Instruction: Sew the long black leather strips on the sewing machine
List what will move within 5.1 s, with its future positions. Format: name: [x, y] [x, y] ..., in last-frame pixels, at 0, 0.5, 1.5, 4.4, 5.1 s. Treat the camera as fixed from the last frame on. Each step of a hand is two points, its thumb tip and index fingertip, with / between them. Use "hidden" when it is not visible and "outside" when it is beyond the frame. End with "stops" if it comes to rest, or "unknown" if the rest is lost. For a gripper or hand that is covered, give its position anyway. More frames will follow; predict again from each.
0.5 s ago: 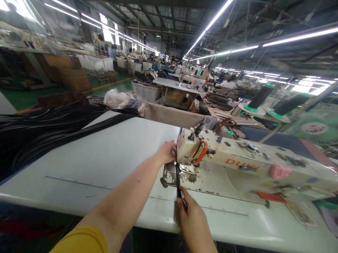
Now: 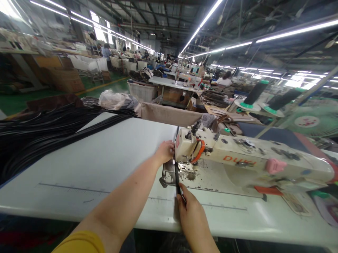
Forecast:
long black leather strip: [175, 139] [163, 139] [130, 163] hidden hidden
long black leather strip: [178, 188] [178, 183] [178, 183] hidden [175, 173]
small thread snips: [183, 198] [185, 196] [151, 180] hidden [178, 198]
left hand: [175, 153]/[178, 152] [170, 144]/[167, 147] [138, 181]/[136, 179] outside/[152, 237] [172, 186]/[175, 175]
right hand: [180, 194]/[178, 182] [183, 194]/[180, 184] [151, 173]/[147, 183] unknown

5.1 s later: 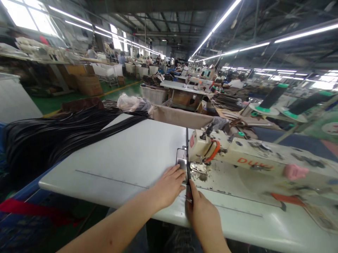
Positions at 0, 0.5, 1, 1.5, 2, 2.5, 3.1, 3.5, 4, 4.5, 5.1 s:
long black leather strip: [188, 172] [189, 171] [187, 154] [187, 144] [187, 139] [188, 135] [178, 137] [175, 139] [169, 144] [170, 155] [166, 171]
small thread snips: [190, 197] [206, 198] [205, 199] [205, 202] [204, 202] [204, 200] [205, 201] [204, 201] [204, 201] [203, 202] [201, 203]
left hand: [184, 185]/[187, 175] [185, 185]/[190, 177] [185, 184]/[189, 176] [182, 181]/[189, 173] [179, 177]/[188, 170] [179, 173]/[188, 168] [187, 160]/[189, 157] [185, 164]/[185, 164] [182, 167]/[184, 168] [186, 178]/[187, 175] [185, 191]/[188, 177]
right hand: [192, 198]/[190, 181] [204, 193]/[202, 186] [204, 196]/[202, 188] [205, 197]/[201, 189] [206, 197]/[201, 189] [206, 199]/[202, 190] [206, 200]/[202, 191] [206, 200]/[202, 192] [206, 201]/[202, 191] stops

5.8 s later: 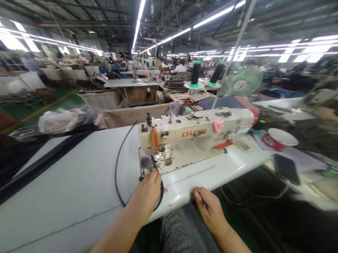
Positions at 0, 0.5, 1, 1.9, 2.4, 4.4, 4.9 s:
long black leather strip: [121, 200] [110, 181] [156, 202] [155, 203] [156, 203] [152, 161] [148, 153]
long black leather strip: hidden hidden hidden [306, 212] [285, 205] hidden hidden
small thread snips: [203, 202] [269, 215] [273, 216] [280, 217] [257, 205] hidden hidden
left hand: [160, 187]/[161, 177] [160, 188]/[159, 178] [157, 188]/[158, 178] [154, 186]/[157, 176] [158, 185]/[159, 177] [159, 177]/[161, 172] [159, 178]/[161, 171]
right hand: [195, 194]/[192, 196] [259, 202]/[262, 207] unknown

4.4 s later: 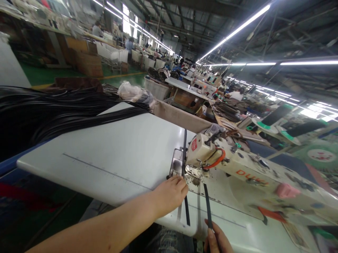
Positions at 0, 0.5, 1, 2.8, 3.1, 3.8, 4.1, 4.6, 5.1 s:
long black leather strip: [184, 171] [184, 161] [185, 153] hidden [185, 144] [185, 141] [180, 140] [162, 147] [145, 156]
long black leather strip: hidden hidden [208, 221] [191, 196] [191, 194] [191, 190] stops
small thread snips: hidden hidden hidden [186, 210] [187, 208] [188, 205] [192, 203] [172, 186] [160, 178]
left hand: [183, 191]/[187, 187] [183, 191]/[187, 186] [179, 185]/[184, 182] unknown

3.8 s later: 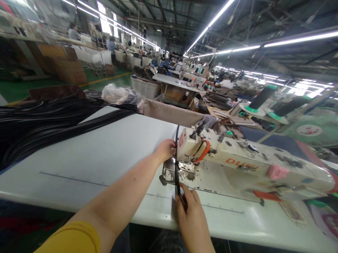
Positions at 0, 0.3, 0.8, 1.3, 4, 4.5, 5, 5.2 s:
long black leather strip: [176, 136] [170, 136] [150, 146] [132, 159] hidden hidden hidden hidden
long black leather strip: [178, 188] [175, 187] [175, 187] [175, 187] hidden hidden [178, 171] [178, 176]
small thread snips: [184, 202] [186, 198] [164, 186] [150, 179] hidden hidden hidden [178, 197]
left hand: [175, 150]/[176, 150] [174, 142]/[171, 145] [159, 156]/[155, 156] [140, 175]/[138, 172] [41, 155]/[46, 151] [162, 178]/[170, 168] [172, 186]/[180, 175] [170, 185]/[178, 176]
right hand: [180, 195]/[179, 182] [182, 195]/[182, 185] [166, 182]/[161, 189] [152, 171]/[147, 182] unknown

